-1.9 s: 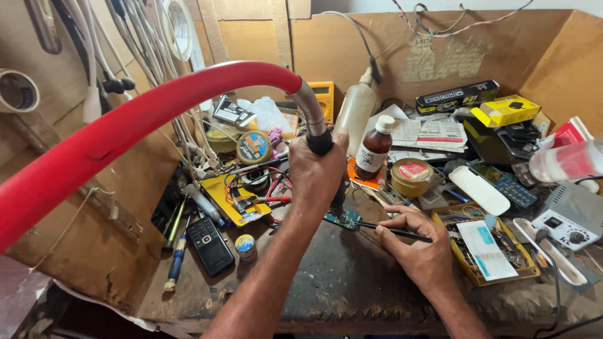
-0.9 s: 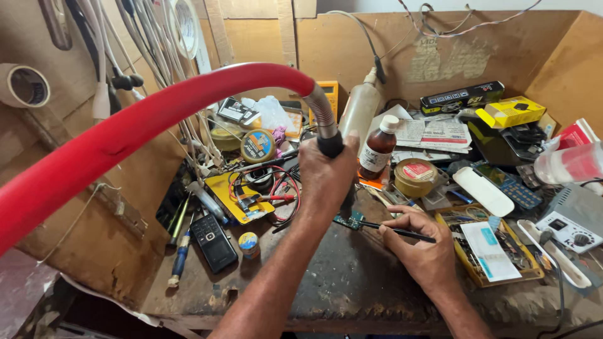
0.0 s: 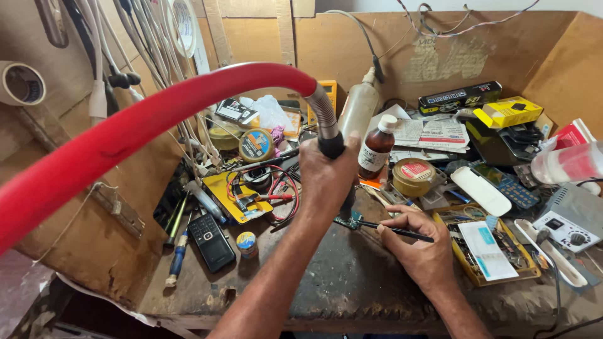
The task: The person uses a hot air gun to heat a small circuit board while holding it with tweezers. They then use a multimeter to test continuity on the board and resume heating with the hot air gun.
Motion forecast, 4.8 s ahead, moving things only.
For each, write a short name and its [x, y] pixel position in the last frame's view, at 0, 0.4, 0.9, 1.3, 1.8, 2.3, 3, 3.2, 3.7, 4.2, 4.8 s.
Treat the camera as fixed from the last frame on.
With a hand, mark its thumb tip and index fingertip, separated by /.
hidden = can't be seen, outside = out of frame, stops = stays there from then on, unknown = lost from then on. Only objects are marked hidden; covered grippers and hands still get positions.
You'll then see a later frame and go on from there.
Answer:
hot air gun with red hose: [336, 169] [332, 169] [340, 170] [341, 169] [340, 167] [334, 162] [337, 169] [333, 164] [311, 181] [317, 217] [348, 244]
black tweezers: [396, 231] [395, 231] [396, 231] [397, 231] [397, 231] [397, 231] [396, 232] [398, 232] [401, 231] [406, 244] [396, 234]
left hand: [356, 134]/[356, 157] [352, 134]/[350, 156] [360, 134]/[358, 159] [362, 132]/[359, 157] [359, 131]/[359, 153] [352, 128]/[354, 149] [354, 134]/[355, 156] [352, 127]/[351, 148] [322, 146]/[322, 172] [332, 201]/[329, 210] [359, 260]/[340, 250]
right hand: [381, 232]/[383, 227] [381, 232]/[383, 226] [382, 231]/[385, 226] [382, 232]/[385, 227] [383, 231]/[386, 228] [384, 232]/[386, 229] [381, 230]/[385, 226] [384, 232]/[388, 228] [386, 229]/[390, 223] [402, 242]/[400, 230] [374, 245]/[362, 251]

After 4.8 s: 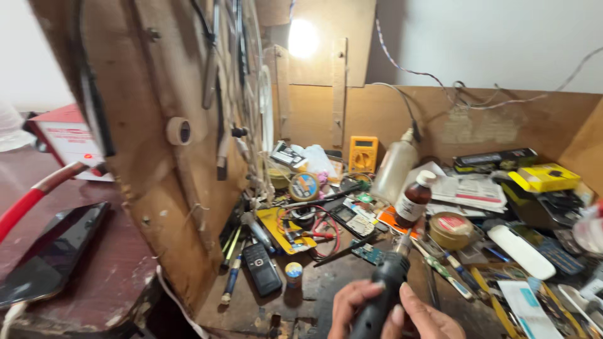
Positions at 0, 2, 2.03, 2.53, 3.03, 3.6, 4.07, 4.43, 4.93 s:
hot air gun with red hose: [382, 292] [42, 106] [47, 105] hidden hidden hidden hidden hidden hidden
left hand: [394, 309]/[375, 296] [62, 154]/[40, 131] [63, 155]/[43, 132] unknown

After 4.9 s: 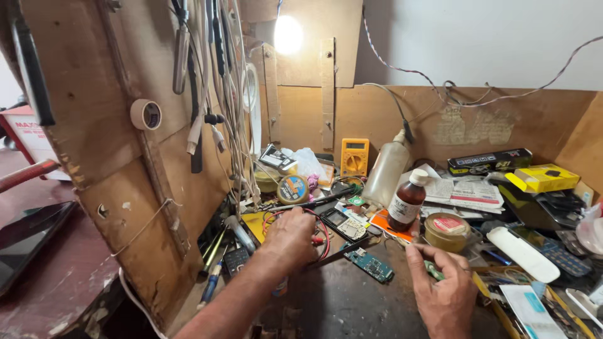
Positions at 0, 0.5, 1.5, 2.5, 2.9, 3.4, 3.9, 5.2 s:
red multimeter probe: [309, 239] [302, 226] [299, 186] [302, 201] [294, 173] [391, 225] [412, 240] [407, 241]
black multimeter probe: hidden hidden hidden hidden hidden hidden [303, 207] [341, 280]
left hand: [312, 248]/[308, 232] [300, 228]/[301, 226] [294, 199]/[305, 183] [308, 221]/[303, 212] [303, 168]/[298, 181] [390, 217]/[396, 221] [310, 235]/[309, 212] [345, 263]/[342, 250]
right hand: [411, 250]/[420, 246] [408, 251]/[417, 250] [371, 279]/[383, 257] [399, 256]/[410, 254] [398, 257]/[405, 254] [387, 239]/[382, 243] [414, 256]/[413, 253] [405, 252]/[407, 251]

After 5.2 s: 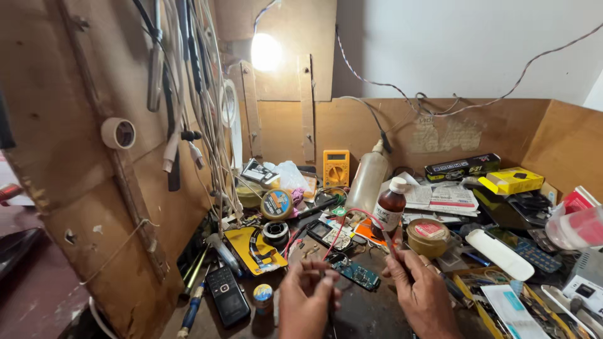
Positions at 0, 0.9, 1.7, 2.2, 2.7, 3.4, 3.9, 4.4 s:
red multimeter probe: [391, 248] [383, 246] [333, 170] [378, 229] [384, 238] [370, 242] [371, 244] [384, 240]
black multimeter probe: [329, 292] [303, 251] [336, 251] [305, 246] [316, 249] [309, 247] [314, 245] [313, 240]
left hand: [332, 274]/[328, 261] [305, 246]/[292, 235] [339, 257]/[343, 244] [307, 237]/[306, 239] [317, 237]/[313, 243] [317, 244]/[305, 242] [321, 243]/[307, 240] [324, 243]/[314, 236]
right hand: [389, 259]/[392, 258] [384, 261]/[385, 255] [329, 177]/[332, 189] [367, 234]/[363, 232] [373, 246]/[373, 246] [356, 252]/[356, 247] [357, 253]/[359, 249] [369, 248]/[368, 242]

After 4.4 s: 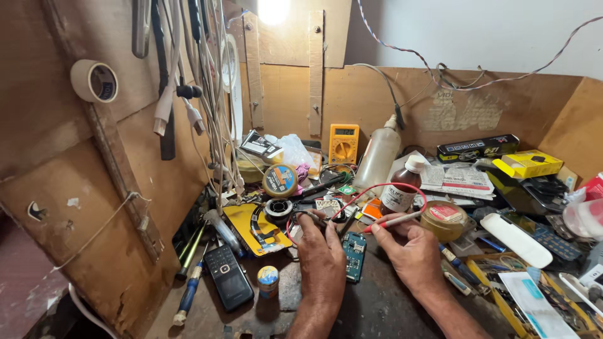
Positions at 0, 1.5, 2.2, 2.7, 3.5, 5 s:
red multimeter probe: [392, 222] [387, 230] stops
left hand: [331, 224]/[320, 216] [326, 225]/[314, 228] [325, 223]/[315, 226] [325, 227]/[306, 228] [325, 227]/[314, 226] [325, 225]/[314, 229]
right hand: [376, 230]/[374, 224] [367, 237]/[369, 237] stops

